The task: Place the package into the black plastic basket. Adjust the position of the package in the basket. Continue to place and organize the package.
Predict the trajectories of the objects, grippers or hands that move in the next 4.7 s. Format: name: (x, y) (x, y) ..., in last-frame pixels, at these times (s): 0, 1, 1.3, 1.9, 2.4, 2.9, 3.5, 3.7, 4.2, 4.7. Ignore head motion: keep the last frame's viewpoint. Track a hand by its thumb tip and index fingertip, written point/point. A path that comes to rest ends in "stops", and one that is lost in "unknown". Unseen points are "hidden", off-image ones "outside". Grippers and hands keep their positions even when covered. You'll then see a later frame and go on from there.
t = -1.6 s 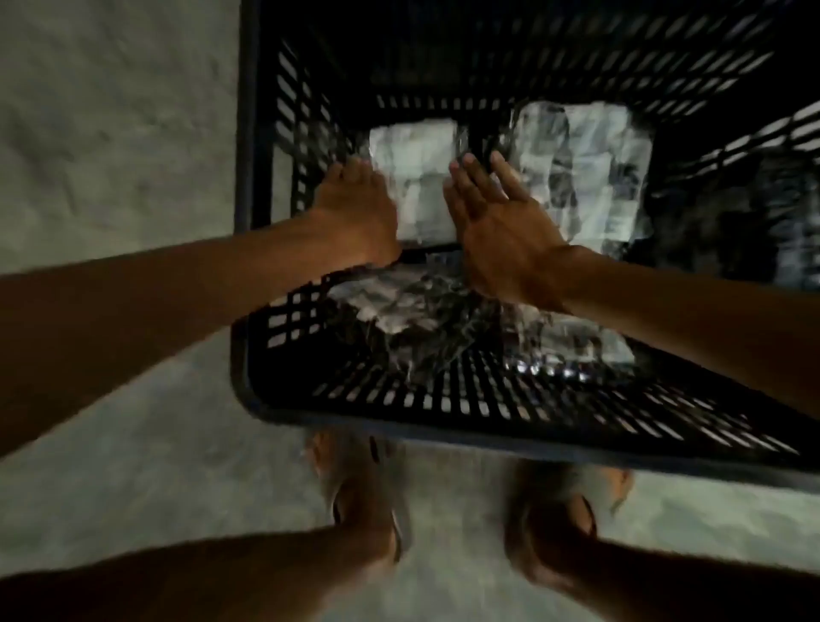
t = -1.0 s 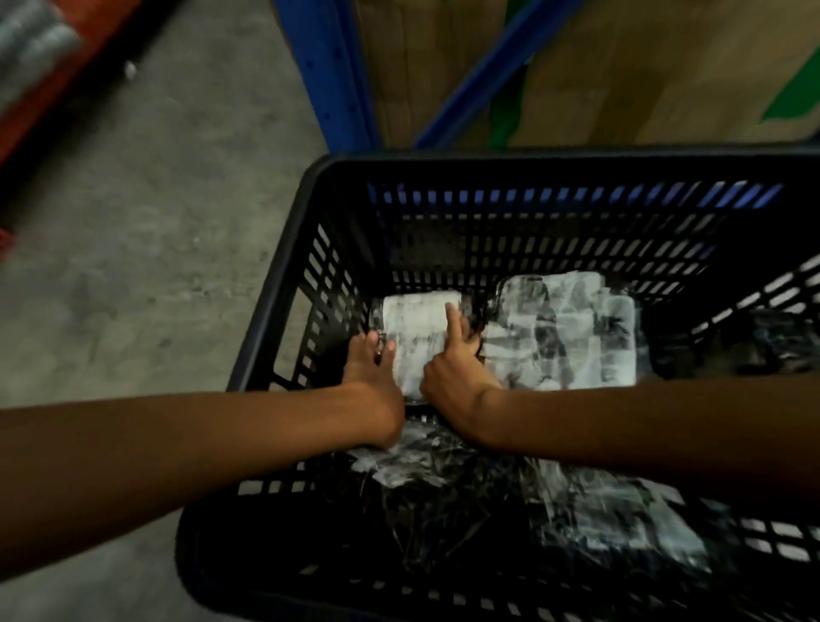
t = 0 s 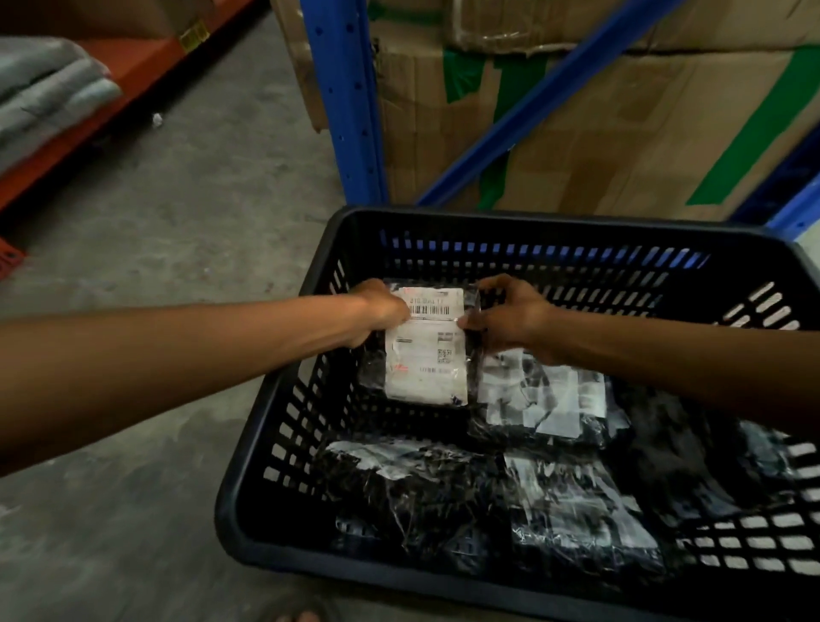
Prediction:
black wrapped package with white label: (541, 389) (513, 371) (496, 374) (496, 375) (537, 356) (477, 333) (430, 359) (422, 362) stops
black wrapped package with barcode label: (410, 491) (410, 491) (410, 491) (410, 491) (410, 491) (410, 491) (410, 491) (410, 491) (446, 441) (446, 308)
right hand: (460, 324)/(472, 295) (451, 349)/(460, 297) (470, 344)/(459, 307) (495, 356)/(457, 349) (591, 328)/(562, 289) (521, 321)/(512, 329) (466, 367)/(493, 320) (472, 520)/(423, 416) (511, 436)/(487, 454) (476, 292)/(489, 315)

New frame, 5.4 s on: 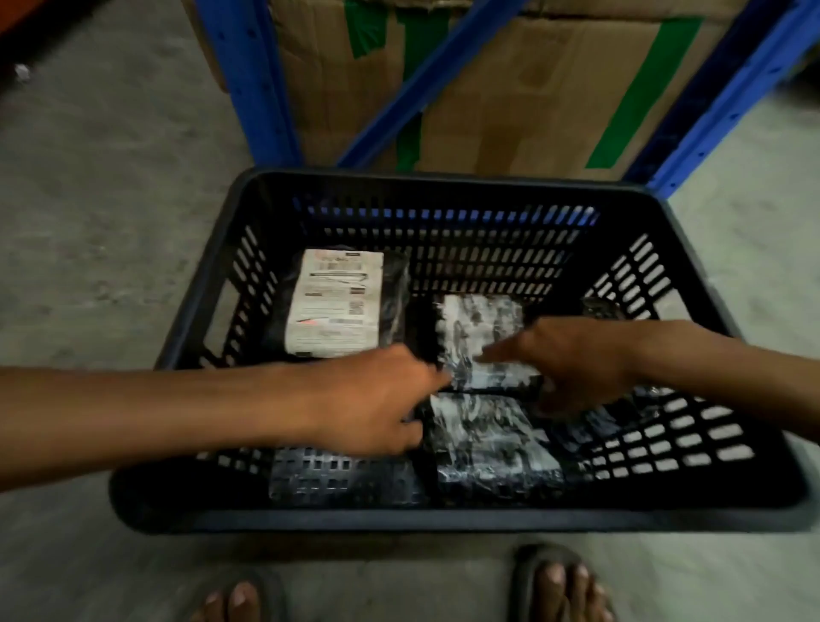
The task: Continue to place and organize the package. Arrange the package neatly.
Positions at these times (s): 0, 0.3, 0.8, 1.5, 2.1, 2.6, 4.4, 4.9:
black wrapped package with plain white label: (484, 340) (484, 340) (499, 331) (520, 310) (483, 337) (483, 342) (472, 388) (472, 388)
black wrapped package with white label: (493, 446) (493, 446) (493, 446) (493, 446) (493, 446) (493, 446) (477, 329) (475, 328)
left hand: (425, 420)/(450, 371) (445, 416)/(438, 391) (435, 381)/(454, 330) (473, 250)/(462, 269) (453, 329)/(432, 310) (449, 340)/(440, 311) (444, 323)/(431, 318) unknown
right hand: (530, 399)/(471, 343) (552, 396)/(509, 335) (515, 356)/(499, 322) (556, 247)/(538, 276) (486, 309)/(505, 305) (509, 331)/(514, 294) (491, 323)/(499, 322) (622, 382)/(582, 356)

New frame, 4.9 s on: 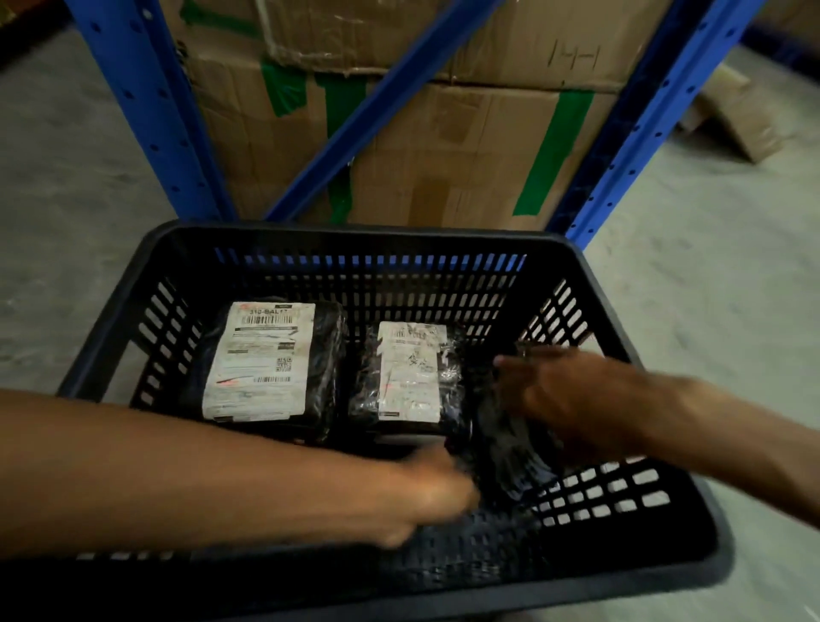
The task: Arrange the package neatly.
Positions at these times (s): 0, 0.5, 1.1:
black wrapped package with barcode label: (519, 430) (529, 410) (422, 355)
right hand: (548, 428)/(513, 401) (550, 438)/(522, 427) (463, 271)/(443, 297)

